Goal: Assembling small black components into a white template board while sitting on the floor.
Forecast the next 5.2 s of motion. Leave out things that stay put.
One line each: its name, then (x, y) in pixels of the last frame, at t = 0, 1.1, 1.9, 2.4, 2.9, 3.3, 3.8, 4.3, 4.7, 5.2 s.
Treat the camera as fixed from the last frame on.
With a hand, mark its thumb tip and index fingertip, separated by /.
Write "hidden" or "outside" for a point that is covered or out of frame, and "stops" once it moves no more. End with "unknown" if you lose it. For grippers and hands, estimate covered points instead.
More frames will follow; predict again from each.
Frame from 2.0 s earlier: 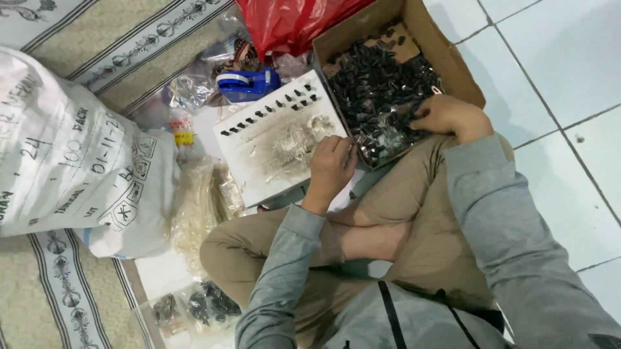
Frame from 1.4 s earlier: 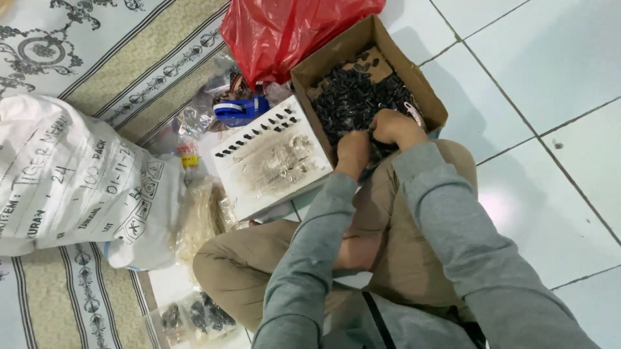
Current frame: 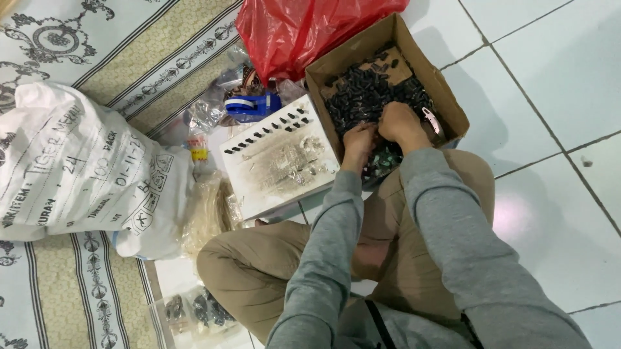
small black plastic piece: hidden (314, 130) (275, 150) (276, 151) (278, 152) (270, 141) (276, 139) stops
small dark plastic tip: hidden (272, 167) (265, 152) (265, 154) (258, 166) hidden hidden hidden hidden hidden
left hand: (378, 125)/(374, 125) (267, 170)/(276, 168) (261, 154)/(264, 149) (262, 154)/(264, 148) (256, 158)/(259, 150) (261, 160)/(255, 146) (264, 158)/(260, 143) (263, 158)/(258, 143) (273, 160)/(274, 166) (315, 169)/(312, 164)
right hand: (386, 119)/(386, 128) (308, 136)/(306, 132) (268, 146)/(267, 150) (267, 152)/(267, 155) (270, 153)/(271, 151) (261, 145)/(263, 141) (269, 141)/(268, 137) (263, 143)/(261, 135) (303, 131)/(304, 119) (381, 140)/(388, 131)

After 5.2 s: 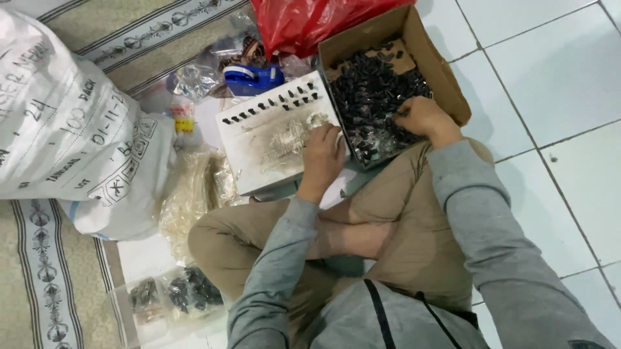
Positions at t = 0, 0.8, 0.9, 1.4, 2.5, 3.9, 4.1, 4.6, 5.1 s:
left hand: (341, 136)/(340, 131) (373, 110)/(374, 106) (376, 101)/(374, 98) (369, 110)/(369, 106) (367, 106)/(369, 105) (369, 120)/(372, 121) (368, 119)/(370, 111) (366, 98)/(366, 93) (364, 91)/(365, 87)
right hand: (395, 118)/(400, 112) (398, 115)/(397, 113) (402, 111)/(399, 109) (397, 111)/(390, 111) (385, 116)/(385, 119) (390, 118)/(385, 113) (396, 113)/(391, 113) (394, 112)/(385, 109) (389, 126)/(387, 129)

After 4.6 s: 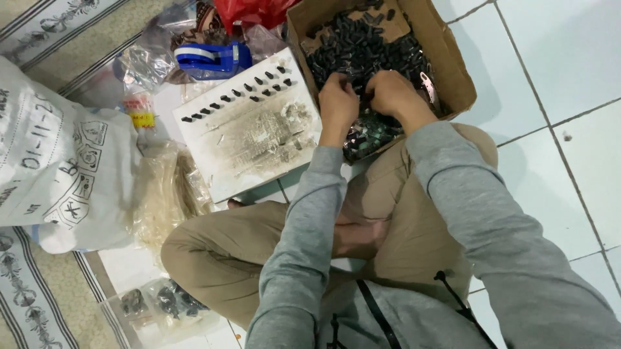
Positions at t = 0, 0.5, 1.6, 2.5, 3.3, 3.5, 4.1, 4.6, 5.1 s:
left hand: (345, 84)/(345, 76) (341, 77)/(344, 69) (334, 74)/(333, 62) (337, 77)/(335, 65) (343, 87)/(341, 81) (343, 87)/(342, 82) (345, 98)/(344, 79) (339, 68)/(331, 34) (350, 85)/(332, 55)
right hand: (379, 98)/(369, 94) (375, 112)/(373, 115) (361, 83)/(357, 85) (363, 86)/(361, 88) (362, 86)/(359, 94) (361, 89)/(359, 94) (380, 95)/(378, 90) (358, 37)/(354, 15) (363, 22)/(365, 13)

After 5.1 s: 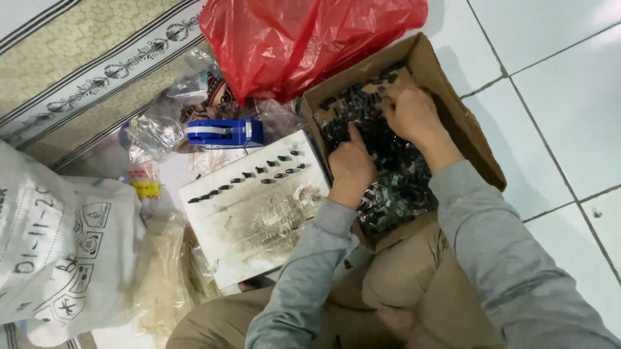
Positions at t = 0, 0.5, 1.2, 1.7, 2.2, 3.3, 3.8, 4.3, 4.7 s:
small black plastic piece: hidden hidden hidden (392, 103) (322, 226) (310, 230) (308, 223) (275, 205) (259, 189)
small dark plastic tip: hidden hidden hidden (362, 139) (296, 264) (298, 246) (296, 240) hidden hidden
left hand: (369, 158)/(349, 128) (361, 149)/(342, 123) (358, 145)/(340, 123) (363, 146)/(364, 132) (301, 273)/(292, 258) (297, 248)/(296, 240) (294, 246)/(294, 237) (253, 246)/(240, 222) (247, 239)/(233, 211)
right hand: (383, 102)/(384, 91) (369, 80)/(376, 91) (375, 82)/(379, 84) (393, 104)/(391, 109) (322, 244)/(321, 242) (306, 241)/(303, 244) (301, 243)/(298, 236) (267, 220)/(264, 215) (249, 204)/(248, 197)

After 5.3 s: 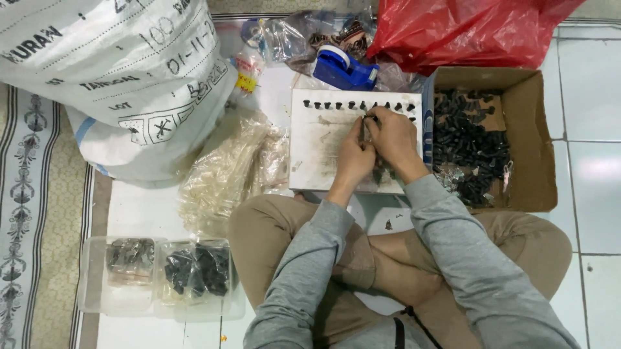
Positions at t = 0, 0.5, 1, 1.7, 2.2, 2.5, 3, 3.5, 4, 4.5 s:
small dark plastic tip: hidden hidden hidden hidden hidden hidden hidden (483, 138) (487, 149) (482, 158)
left hand: (368, 146)/(360, 119) (368, 139)/(362, 134) (369, 153)/(367, 167) (432, 192)/(437, 186) (494, 139)/(498, 127) (490, 131)/(497, 122) (465, 142)/(465, 138) (480, 139)/(478, 137) (488, 153)/(488, 149) (483, 162)/(482, 162)
right hand: (369, 120)/(369, 115) (417, 140)/(422, 131) (449, 193)/(447, 187) (483, 185)/(482, 180) (475, 175)/(475, 180) (474, 172)/(470, 177) (482, 172)/(476, 176) (495, 152)/(491, 149) (502, 154)/(493, 155) (488, 166)/(482, 167)

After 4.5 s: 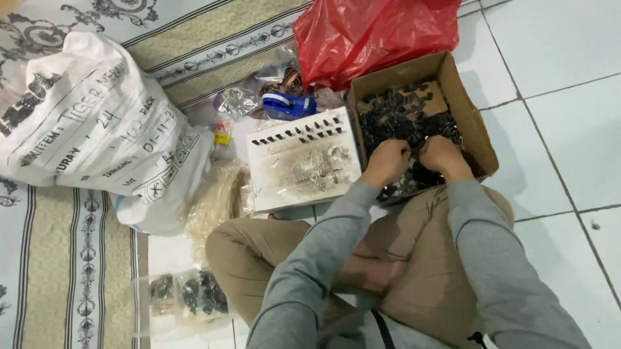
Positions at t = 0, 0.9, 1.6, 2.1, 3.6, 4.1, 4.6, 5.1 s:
small black plastic piece: (422, 145) (315, 147) (307, 149) (310, 152) (296, 151) (274, 144) stops
small dark plastic tip: (407, 149) (307, 152) (308, 151) (311, 153) (287, 160) hidden hidden hidden
left hand: (406, 152)/(410, 153) (303, 154)/(307, 149) (307, 152)/(309, 146) (310, 155)/(311, 150) (288, 154)/(291, 146) (277, 160)/(274, 147) stops
right hand: (424, 153)/(425, 156) (322, 146)/(319, 149) (314, 148)/(313, 152) (316, 151)/(314, 153) (305, 151)/(305, 150) (281, 143)/(282, 140) (285, 145)/(286, 143) (287, 146)/(285, 139)

